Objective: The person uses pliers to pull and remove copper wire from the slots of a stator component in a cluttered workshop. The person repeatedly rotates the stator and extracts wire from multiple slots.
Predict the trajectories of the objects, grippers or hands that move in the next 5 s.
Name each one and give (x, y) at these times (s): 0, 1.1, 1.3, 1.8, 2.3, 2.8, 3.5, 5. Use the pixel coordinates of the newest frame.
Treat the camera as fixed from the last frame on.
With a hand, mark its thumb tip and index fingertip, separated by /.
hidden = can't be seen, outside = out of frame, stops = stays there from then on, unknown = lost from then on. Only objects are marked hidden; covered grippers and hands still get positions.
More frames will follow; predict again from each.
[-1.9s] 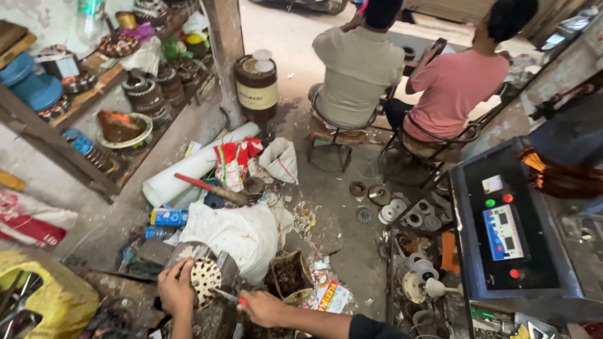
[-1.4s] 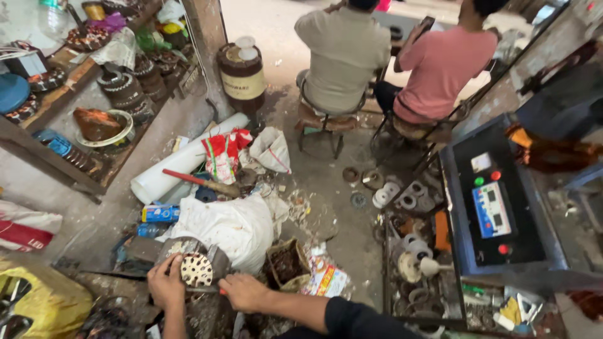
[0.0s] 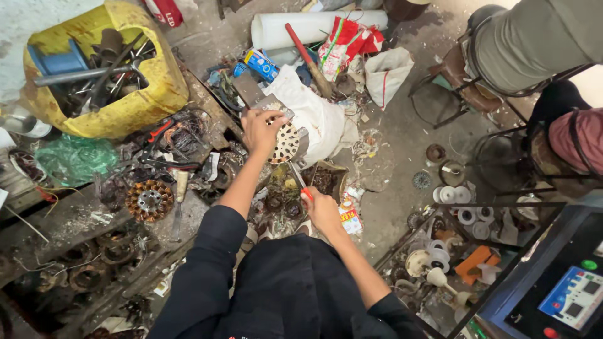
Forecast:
red-handled pliers: (305, 191) (298, 190) (297, 187) (292, 188) (288, 193) (291, 188) (296, 183) (342, 236)
right hand: (303, 195)/(305, 192) (305, 202)/(308, 199) (303, 201)/(306, 199) (295, 200)/(301, 196) (286, 193)/(282, 200) (292, 196)/(296, 194) (291, 183)/(295, 181) (334, 233)/(334, 229)

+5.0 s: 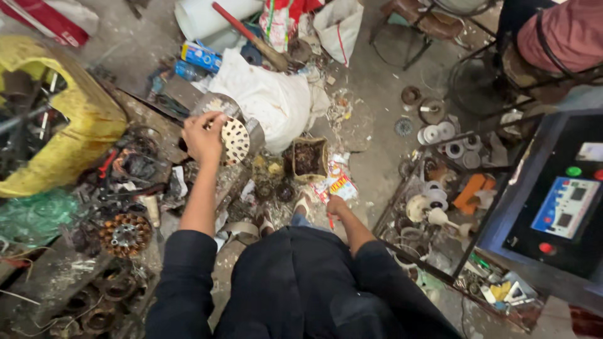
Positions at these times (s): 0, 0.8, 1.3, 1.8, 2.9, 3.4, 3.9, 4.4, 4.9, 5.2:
red-handled pliers: (331, 208) (281, 171) (282, 165) (275, 163) (264, 164) (264, 162) (258, 162) (319, 184) (342, 206) (290, 176)
round stator with white slotted face: (230, 140) (237, 132) (239, 136) (237, 136) (231, 136) (230, 135) (229, 137) (230, 139) (238, 134) (240, 134)
right hand: (322, 208)/(322, 203) (281, 177)/(283, 172) (285, 171)/(290, 166) (285, 171)/(286, 165) (263, 170)/(267, 168) (267, 169)/(270, 163) (264, 172)/(264, 165) (316, 190)/(316, 187) (333, 200)/(335, 197) (290, 182)/(292, 179)

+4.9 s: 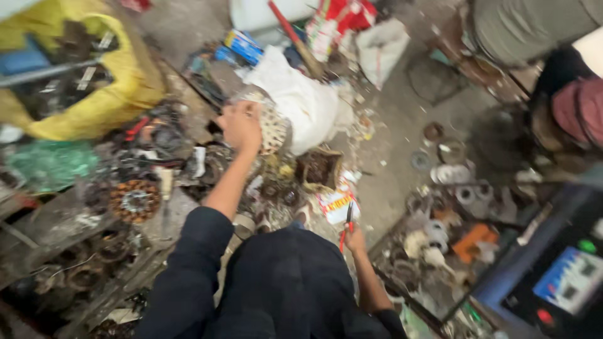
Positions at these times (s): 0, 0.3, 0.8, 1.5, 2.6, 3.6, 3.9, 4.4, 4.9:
red-handled pliers: (348, 224) (306, 183) (305, 171) (299, 170) (280, 173) (353, 245) (357, 245) (333, 195) (306, 173)
left hand: (260, 109)/(253, 107) (266, 105)/(263, 101) (269, 107)/(266, 105) (264, 103)/(263, 103) (262, 107)/(256, 103) (258, 107)/(254, 107) (245, 111)/(238, 111) (256, 108)/(256, 103) (264, 104)/(260, 103)
right hand: (341, 216)/(343, 214) (306, 189)/(308, 187) (306, 181)/(310, 177) (298, 181)/(302, 179) (276, 181)/(273, 172) (341, 244)/(343, 243) (349, 236)/(347, 237) (331, 200)/(330, 197) (304, 179)/(308, 177)

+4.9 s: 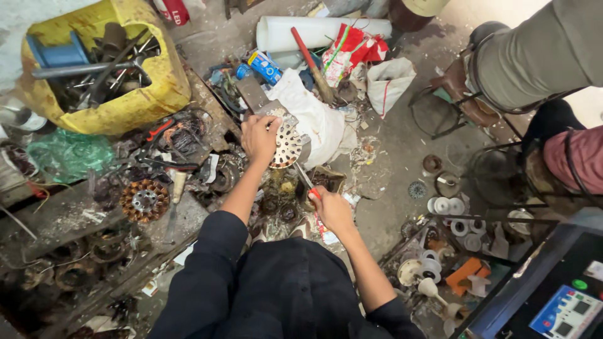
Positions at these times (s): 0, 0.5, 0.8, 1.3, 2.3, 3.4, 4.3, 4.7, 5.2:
red-handled pliers: (313, 190) (317, 184) (317, 179) (316, 183) (306, 183) (312, 172) (295, 196) (292, 190) (312, 200)
right hand: (310, 196)/(314, 194) (317, 190)/(324, 187) (324, 188)/(328, 184) (324, 191)/(325, 185) (301, 184)/(302, 190) (316, 181)/(316, 167) (297, 199)/(281, 197) (287, 193)/(286, 194) (312, 201)/(312, 189)

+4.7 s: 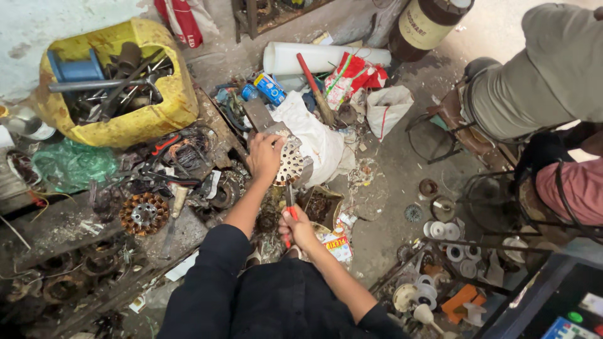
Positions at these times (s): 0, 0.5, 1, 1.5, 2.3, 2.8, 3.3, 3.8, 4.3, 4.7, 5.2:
red-handled pliers: (290, 209) (310, 221) (348, 282) (317, 217) (321, 199) (323, 200) (315, 199) (307, 197) (298, 193) (330, 246) (333, 238)
right hand: (286, 212)/(284, 213) (310, 222)/(311, 209) (341, 266)/(339, 266) (316, 222)/(318, 218) (329, 209)/(330, 203) (335, 208)/(330, 197) (315, 201)/(311, 202) (301, 197)/(302, 195) (298, 198)/(300, 193) (327, 245)/(327, 240) (326, 239)/(329, 234)

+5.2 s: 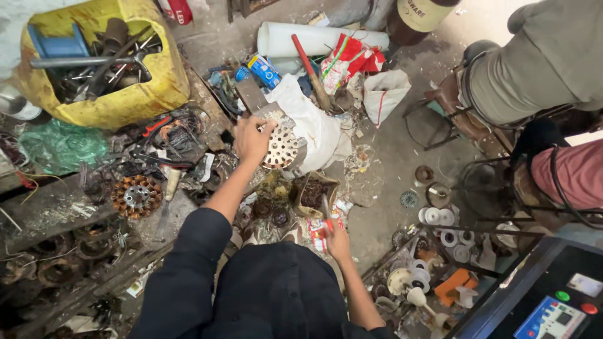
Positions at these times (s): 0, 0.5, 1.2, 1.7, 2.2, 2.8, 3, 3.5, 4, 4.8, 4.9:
red-handled pliers: (328, 220) (308, 191) (311, 186) (309, 182) (303, 182) (303, 187) (302, 186) (302, 177) (310, 173) (286, 189) (287, 191)
right hand: (321, 221)/(324, 217) (306, 197)/(310, 191) (322, 193)/(323, 188) (316, 191)/(316, 184) (302, 188)/(310, 183) (303, 191)/(301, 197) (304, 187)/(298, 193) (301, 182)/(303, 176) (308, 175)/(310, 168) (284, 188)/(280, 193) (283, 191)/(282, 191)

